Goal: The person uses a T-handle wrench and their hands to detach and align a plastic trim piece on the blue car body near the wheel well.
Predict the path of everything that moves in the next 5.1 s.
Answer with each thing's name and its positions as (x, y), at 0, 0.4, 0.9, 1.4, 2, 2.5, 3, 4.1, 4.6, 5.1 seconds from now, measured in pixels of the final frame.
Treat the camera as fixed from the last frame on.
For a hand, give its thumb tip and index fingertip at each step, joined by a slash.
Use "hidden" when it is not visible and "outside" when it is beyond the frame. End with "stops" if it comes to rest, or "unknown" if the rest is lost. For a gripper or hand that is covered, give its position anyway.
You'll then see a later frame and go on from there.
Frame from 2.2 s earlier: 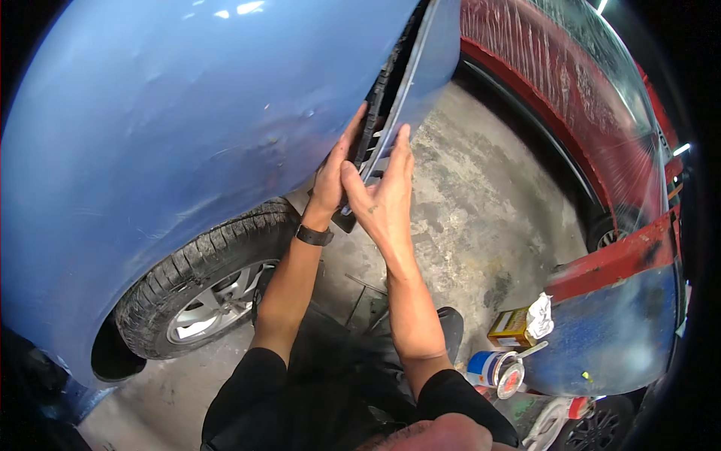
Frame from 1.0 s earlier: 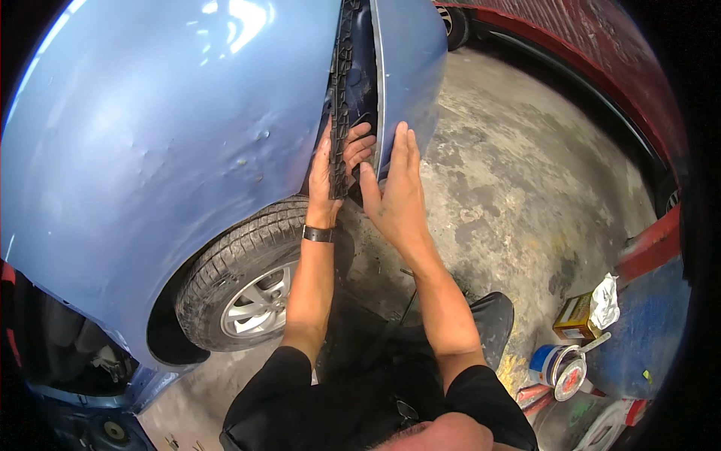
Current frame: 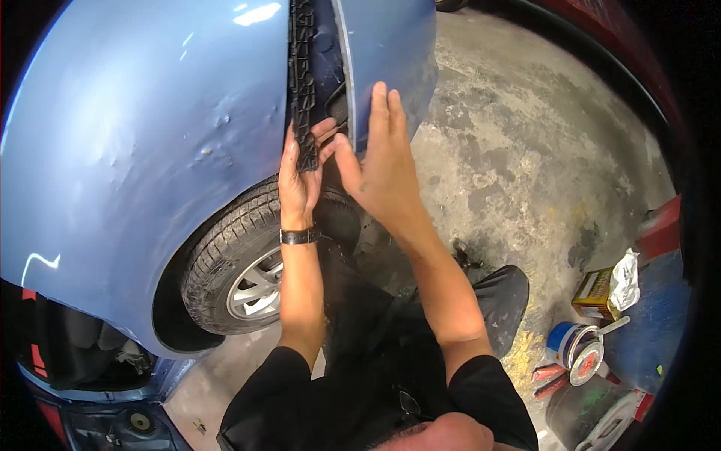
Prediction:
blue bumper cover: (389, 51) (391, 52) (385, 6) (377, 2) (377, 27) (379, 31) (381, 80) (428, 72) (421, 74) (379, 42)
left hand: (287, 140)/(304, 112) (292, 195)/(297, 176) (339, 175)/(355, 152) (377, 183)/(390, 153) (401, 163)/(390, 133) (406, 158)/(394, 125) (376, 186)/(355, 156) (374, 173)/(370, 176) (389, 165)/(369, 173) (357, 199)/(346, 180)
right hand: (343, 141)/(388, 90) (337, 141)/(384, 89) (355, 138)/(393, 89) (367, 119)/(410, 76) (398, 52)/(415, 13) (408, 42)/(418, 5) (392, 58)/(408, 17) (397, 59)/(404, 16) (387, 57)/(405, 19) (380, 64)/(405, 20)

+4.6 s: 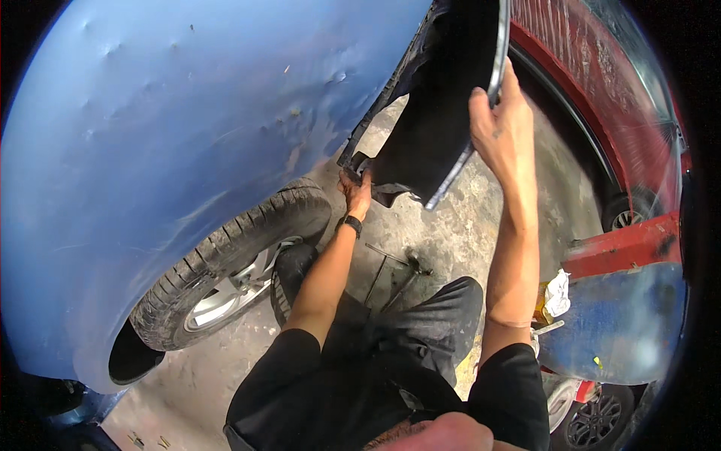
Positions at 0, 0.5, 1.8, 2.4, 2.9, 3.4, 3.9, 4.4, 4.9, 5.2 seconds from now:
blue bumper cover: (453, 99) (477, 73) (464, 78) (483, 76) (461, 71) (483, 45) (463, 73) stops
black plastic bumper bracket strip: (400, 70) (400, 70) (400, 70) (400, 70) (403, 49) (410, 51) (390, 63) stops
left hand: (368, 168)/(338, 171) (372, 207)/(350, 181) (389, 233)/(390, 214) (400, 232)/(399, 202) (330, 158)/(323, 153) (370, 164)/(362, 159) (340, 161)/(339, 156) (355, 169)/(351, 163) stops
right hand: (481, 91)/(501, 65) (474, 94)/(503, 67) (397, 60)/(389, 59) (396, 73)/(388, 73) (395, 72)/(389, 73) (410, 65)/(401, 78) (381, 66)/(376, 67) (391, 67)/(373, 68) (384, 61)/(368, 59) (385, 63)/(368, 63)

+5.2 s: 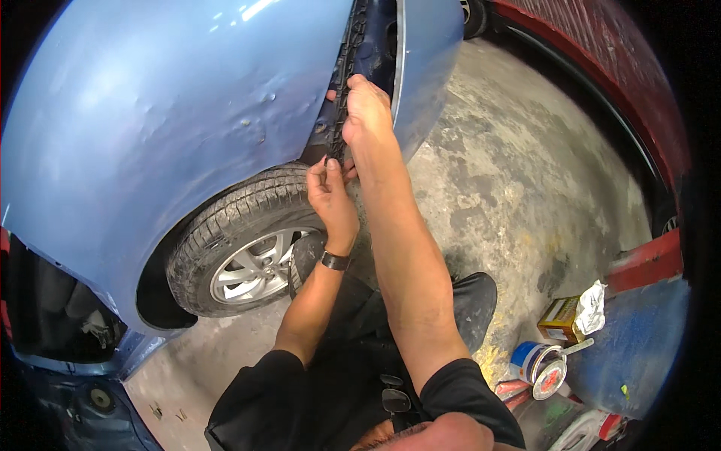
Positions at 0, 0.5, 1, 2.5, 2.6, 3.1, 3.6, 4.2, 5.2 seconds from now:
blue bumper cover: (427, 62) (427, 33) (427, 34) (428, 31) (424, 39) (424, 66) (430, 59) (445, 75) (434, 83)
left hand: (329, 162)/(333, 162) (353, 163)/(349, 157) (337, 156)/(335, 151) (342, 128)/(323, 126) (338, 125)/(320, 124) (346, 156)/(336, 140) (365, 138)/(377, 128) (427, 177)/(434, 161) (425, 143)/(432, 128)
right hand: (350, 75)/(340, 77) (370, 75)/(362, 75) (364, 74)/(363, 78) (359, 71)/(360, 77) (352, 73)/(353, 79) (348, 76)/(345, 87) (388, 71)/(378, 79) (427, 62)/(424, 77) (410, 59)/(408, 72)

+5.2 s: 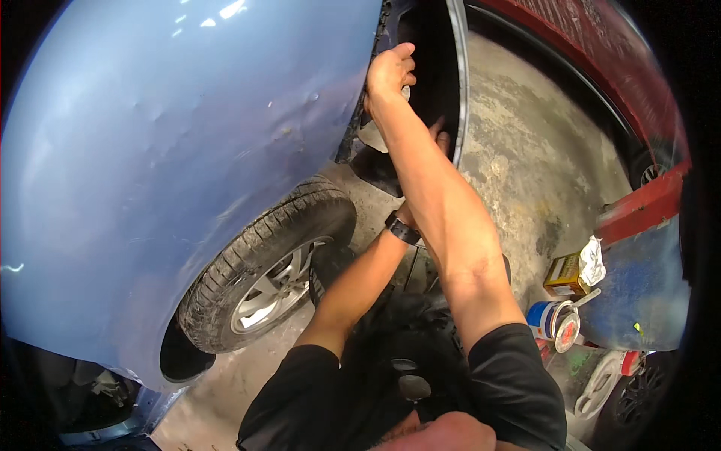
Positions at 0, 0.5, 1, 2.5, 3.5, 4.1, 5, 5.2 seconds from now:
blue bumper cover: (446, 77) hidden hidden hidden hidden hidden (421, 69) (428, 60)
right hand: (415, 52)/(405, 64) (364, 76)/(359, 77) (359, 73)/(358, 74) (364, 49)/(368, 62) (405, 87)/(404, 85) (392, 105)/(378, 105) (382, 92)/(365, 96) (380, 86)/(374, 90)

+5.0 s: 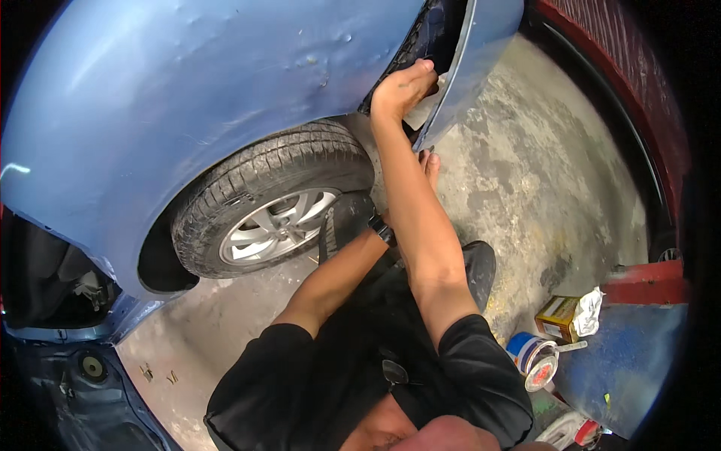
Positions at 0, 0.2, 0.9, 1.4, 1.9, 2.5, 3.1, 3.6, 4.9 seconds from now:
blue bumper cover: (478, 54) (488, 49) (489, 54) (491, 35) (492, 39) (481, 48) (485, 61) (481, 71) (477, 66)
black plastic bumper bracket strip: (406, 47) (406, 47) (438, 26) (429, 28) (428, 35) (419, 39) (407, 52) (407, 44) (409, 44)
left hand: (439, 159)/(428, 154) (442, 163)/(429, 154) (392, 97)/(376, 81) (381, 104)/(376, 94) (374, 104)/(370, 113) (369, 102)/(366, 103) (381, 94)/(368, 99) (370, 101)/(362, 104) (369, 101)/(366, 96)
right hand: (433, 63)/(417, 64) (432, 57)/(427, 61) (439, 51)/(431, 55) (431, 50)/(422, 58) (438, 55)/(423, 50) (422, 72)/(419, 64) (413, 73)/(415, 73) (384, 83)/(389, 80) (393, 82)/(397, 79)

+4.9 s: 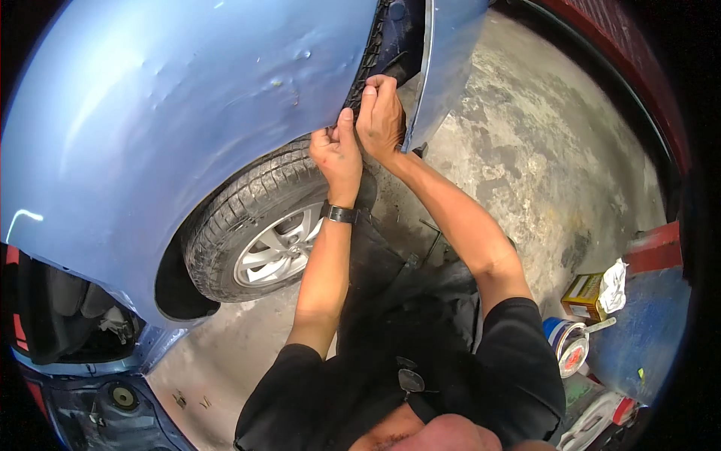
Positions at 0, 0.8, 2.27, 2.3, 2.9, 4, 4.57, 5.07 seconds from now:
blue bumper cover: (447, 54) (474, 73) (458, 32) (460, 31) (455, 18) (449, 9) (464, 52) (471, 102)
left hand: (347, 111)/(344, 107) (434, 171)/(430, 136) (485, 208)/(450, 142) (486, 207)/(450, 140) (486, 197)/(447, 131) (497, 209)/(449, 128) (498, 216)/(442, 132) (421, 188)/(412, 129)
right hand: (368, 88)/(372, 84) (409, 66)/(410, 60) (386, 53)/(415, 35) (388, 51)/(414, 33) (397, 66)/(400, 52) (429, 61)/(433, 52) (399, 52)/(415, 36) (408, 170)/(451, 145)

